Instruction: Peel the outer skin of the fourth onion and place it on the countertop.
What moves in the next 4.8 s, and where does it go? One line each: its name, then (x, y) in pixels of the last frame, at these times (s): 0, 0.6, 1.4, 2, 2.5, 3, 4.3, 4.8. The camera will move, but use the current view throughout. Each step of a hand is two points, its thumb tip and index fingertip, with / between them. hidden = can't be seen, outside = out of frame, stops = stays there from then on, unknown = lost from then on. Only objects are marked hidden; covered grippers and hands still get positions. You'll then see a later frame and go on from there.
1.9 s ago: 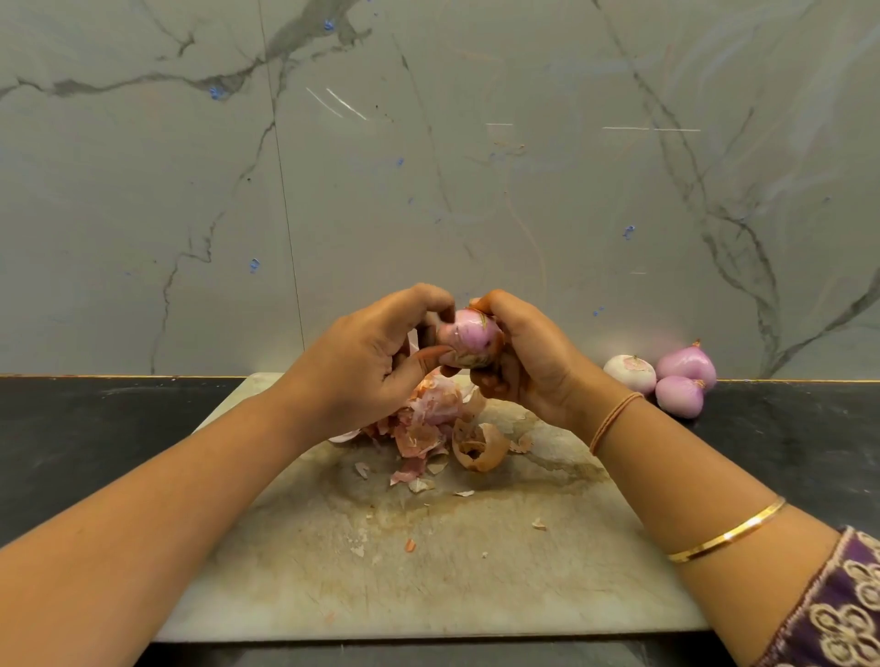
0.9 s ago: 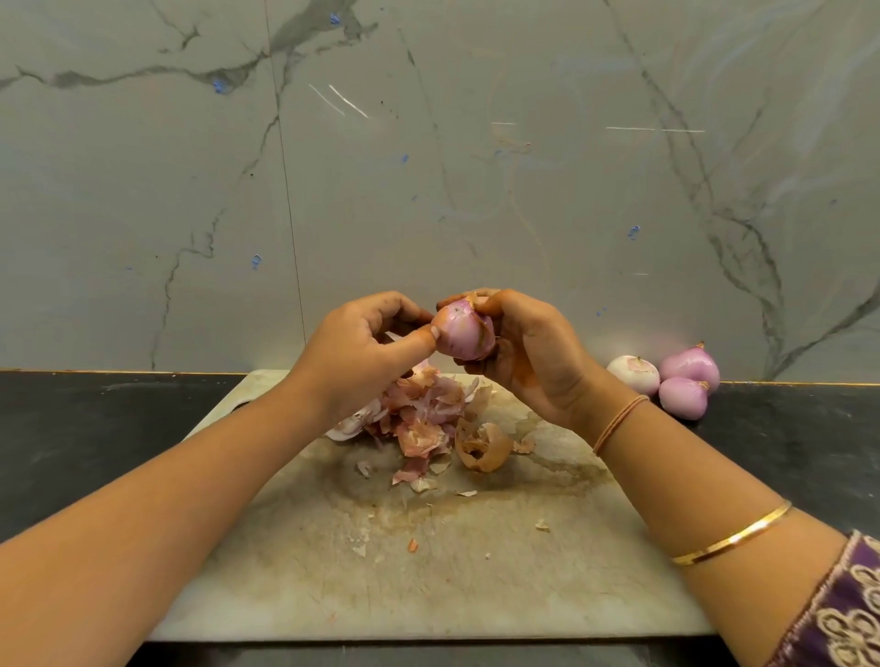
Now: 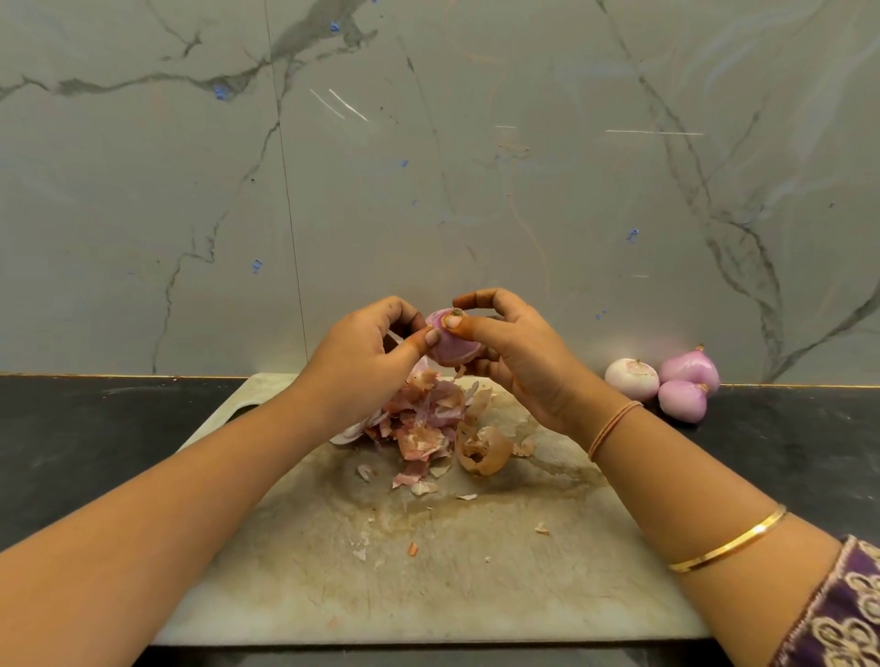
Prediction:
small pink onion: (452, 337) (459, 332) (495, 311) (458, 324) (468, 319) (461, 321) (467, 336) (474, 326)
left hand: (437, 326)/(434, 336) (425, 314)/(429, 325) (430, 324)/(421, 325) (436, 322)/(434, 307) (392, 309)/(395, 304) (462, 332)/(443, 306) (443, 334)/(458, 319) (435, 325)/(446, 302)
right hand: (442, 316)/(449, 304) (460, 311)/(444, 315) (504, 293)/(493, 295) (454, 303)/(451, 306) (475, 294)/(451, 320) (465, 288)/(437, 317) (468, 304)/(435, 334) (482, 307)/(452, 317)

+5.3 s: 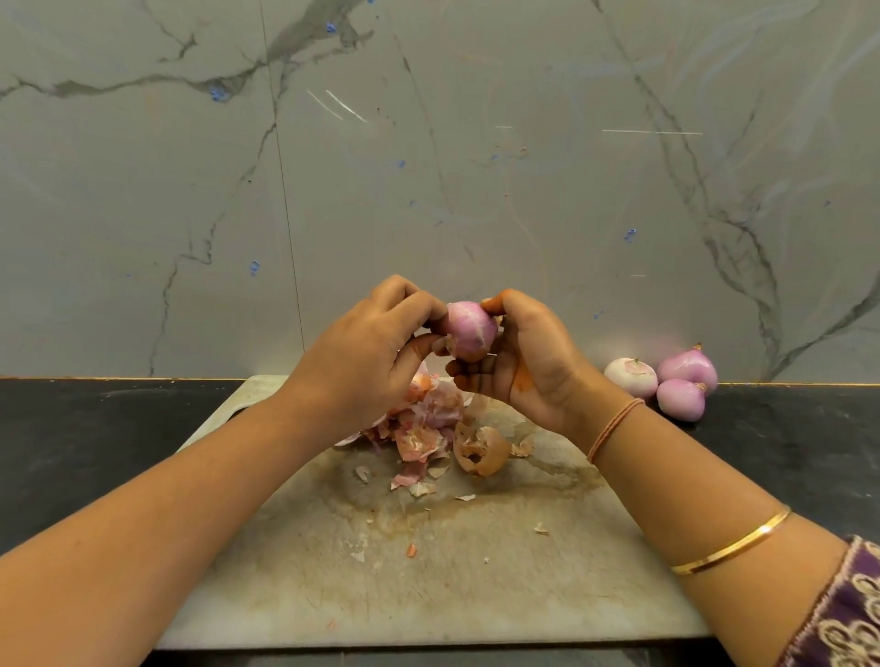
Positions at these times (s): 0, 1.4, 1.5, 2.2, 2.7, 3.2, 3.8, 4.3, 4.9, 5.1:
small pink onion: (467, 330) (450, 332) (452, 334) (438, 325) (445, 327) (449, 320) (439, 320) (436, 320) (447, 309) (465, 301)
left hand: (435, 334)/(445, 325) (428, 320)/(438, 288) (431, 320)/(440, 284) (396, 306)/(412, 283) (400, 304)/(427, 288) (438, 308)/(439, 313) (413, 323)/(422, 322) (409, 322)/(414, 321) (402, 319)/(415, 306) (371, 307)/(392, 300)
right hand: (474, 307)/(444, 321) (447, 363)/(438, 284) (445, 366)/(435, 286) (431, 343)/(428, 306) (452, 321)/(430, 322) (457, 317)/(431, 304) (443, 298)/(426, 295) (411, 337)/(426, 277) (463, 294)/(435, 301) (480, 282)/(448, 297)

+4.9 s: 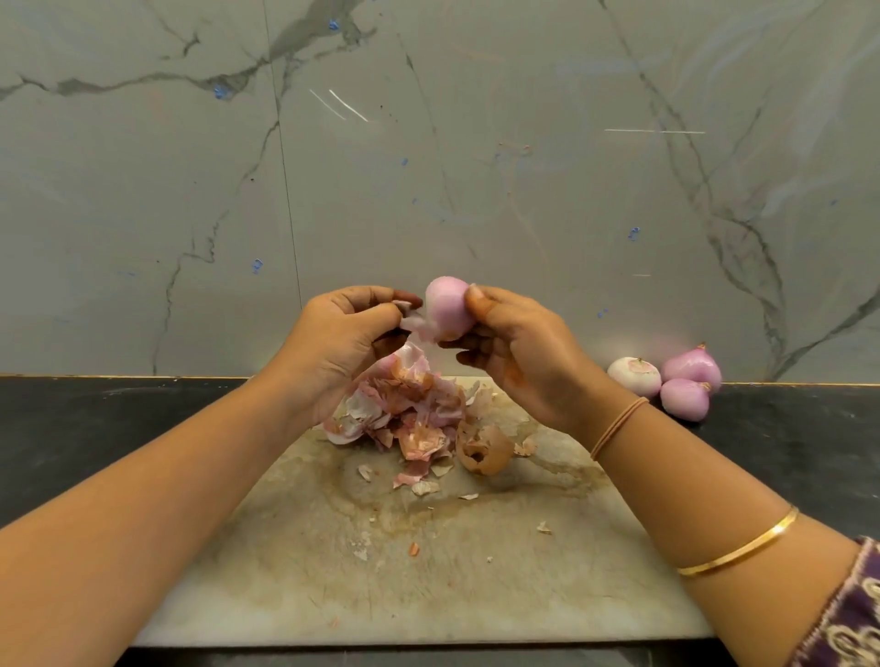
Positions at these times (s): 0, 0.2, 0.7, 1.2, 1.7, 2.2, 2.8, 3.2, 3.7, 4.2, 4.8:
small pink onion: (450, 308) (468, 300) (468, 310) (451, 318) (474, 310) (459, 322) (454, 320) (448, 315) (448, 316) (447, 321) (447, 326)
left hand: (404, 318)/(417, 305) (374, 306)/(395, 298) (451, 337)/(445, 284) (426, 309)/(423, 294) (432, 316)/(438, 285) (427, 312)/(433, 303) (468, 349)/(448, 290) (439, 313)/(437, 286) (436, 320)/(443, 278) (433, 316)/(442, 287) (438, 321)/(447, 293)
right hand: (466, 293)/(437, 299) (483, 281)/(451, 296) (478, 281)/(454, 296) (448, 301)/(434, 295) (478, 275)/(454, 312) (453, 282)/(447, 314) (462, 271)/(442, 317) (459, 283)/(445, 307) (445, 291)/(452, 302) (443, 298)/(444, 298) (437, 309)/(449, 303)

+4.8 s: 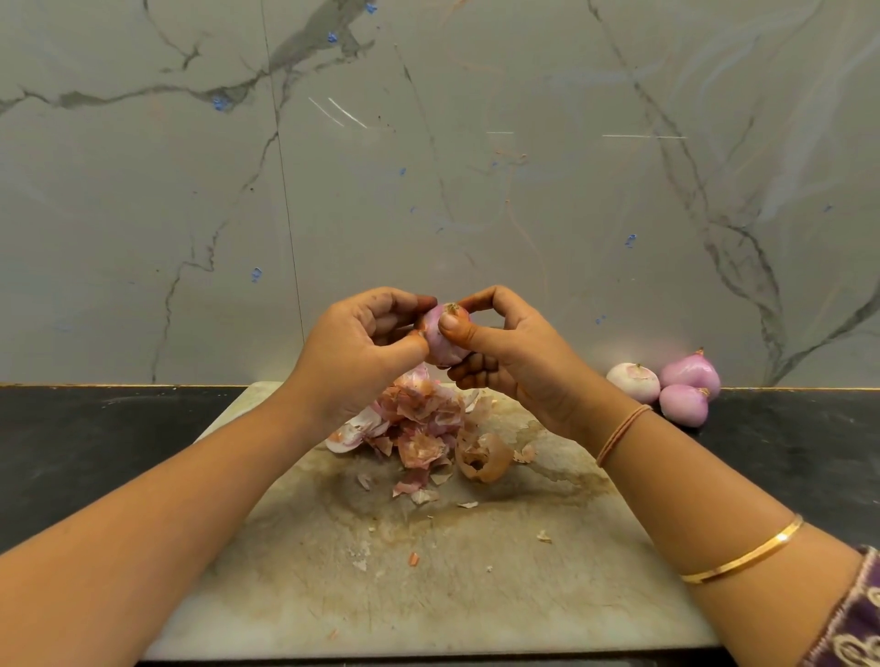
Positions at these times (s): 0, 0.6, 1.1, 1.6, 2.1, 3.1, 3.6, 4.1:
small pink onion: (445, 334) (448, 327) (464, 327) (462, 328) (462, 331) (461, 334) (472, 335) (472, 340)
left hand: (437, 329)/(445, 301) (434, 315)/(428, 285) (392, 318)/(408, 314) (453, 352)/(457, 304) (453, 359)/(454, 308) (448, 355)/(456, 313) (451, 352)/(458, 325) (449, 354)/(472, 304)
right hand: (436, 317)/(447, 310) (439, 312)/(450, 301) (471, 309)/(450, 317) (462, 280)/(439, 313) (475, 278)/(448, 331) (467, 285)/(450, 333) (479, 278)/(451, 339) (481, 284)/(459, 352)

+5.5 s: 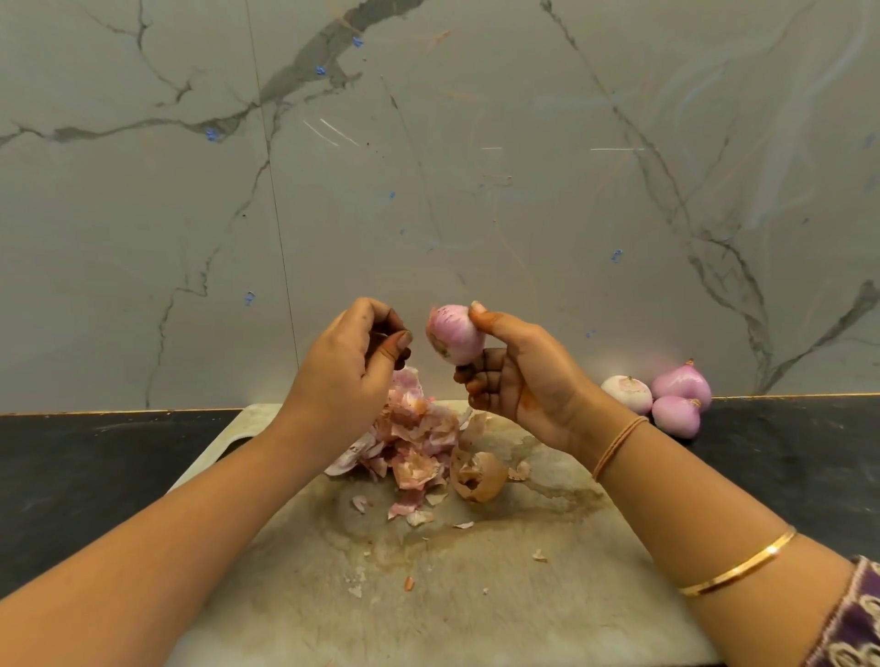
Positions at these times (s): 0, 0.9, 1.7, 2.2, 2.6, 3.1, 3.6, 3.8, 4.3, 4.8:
small pink onion: (455, 334) (440, 343) (433, 353) (435, 357) (446, 353) (441, 350) (437, 354) (433, 355) (431, 360) (444, 347)
left hand: (401, 333)/(407, 334) (405, 335)/(409, 328) (404, 348)/(417, 336) (420, 356)/(429, 340) (403, 344)/(424, 342) (382, 338)/(402, 334) (426, 354)/(433, 342) (421, 358)/(432, 347) (393, 360)/(418, 341) (427, 342)/(420, 331)
right hand: (466, 307)/(444, 338) (435, 341)/(438, 314) (431, 365)/(421, 323) (427, 370)/(423, 330) (432, 343)/(425, 317) (425, 363)/(431, 316) (409, 371)/(423, 316) (410, 372)/(415, 317) (407, 379)/(420, 336) (445, 339)/(430, 338)

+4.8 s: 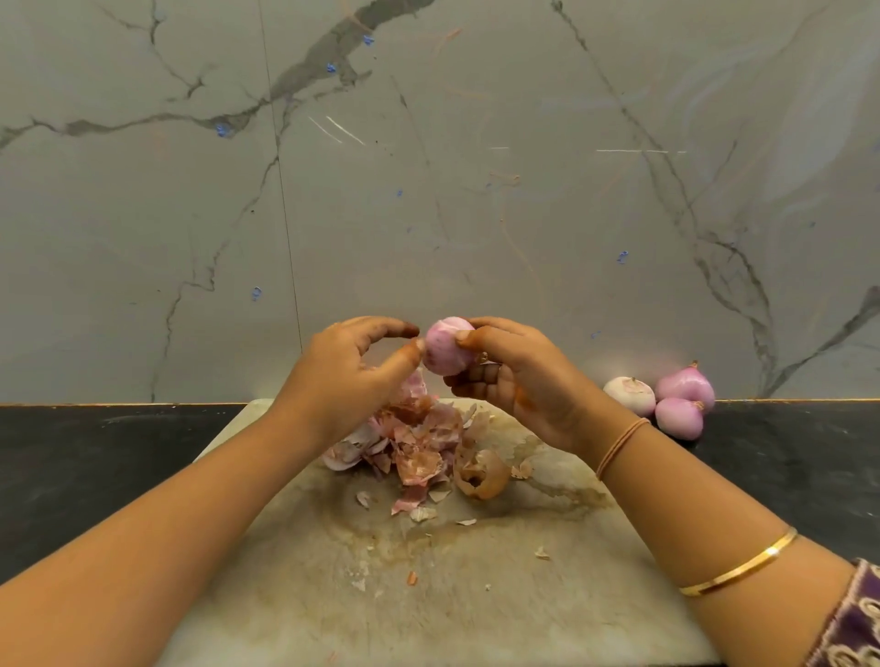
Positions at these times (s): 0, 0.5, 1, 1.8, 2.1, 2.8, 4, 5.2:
small pink onion: (450, 345) (436, 348) (429, 347) (430, 349) (439, 345) (438, 348) (440, 361) (454, 349)
left hand: (433, 340)/(425, 328) (429, 352)/(437, 333) (398, 340)/(413, 324) (394, 337)/(417, 324) (428, 335)/(426, 317) (397, 343)/(409, 342) (434, 355)/(427, 348) (373, 344)/(374, 367)
right hand: (450, 337)/(435, 336) (429, 356)/(433, 325) (419, 361)/(431, 320) (413, 375)/(434, 322) (417, 368)/(440, 317) (439, 339)/(440, 337) (428, 337)/(456, 350) (465, 331)/(436, 338)

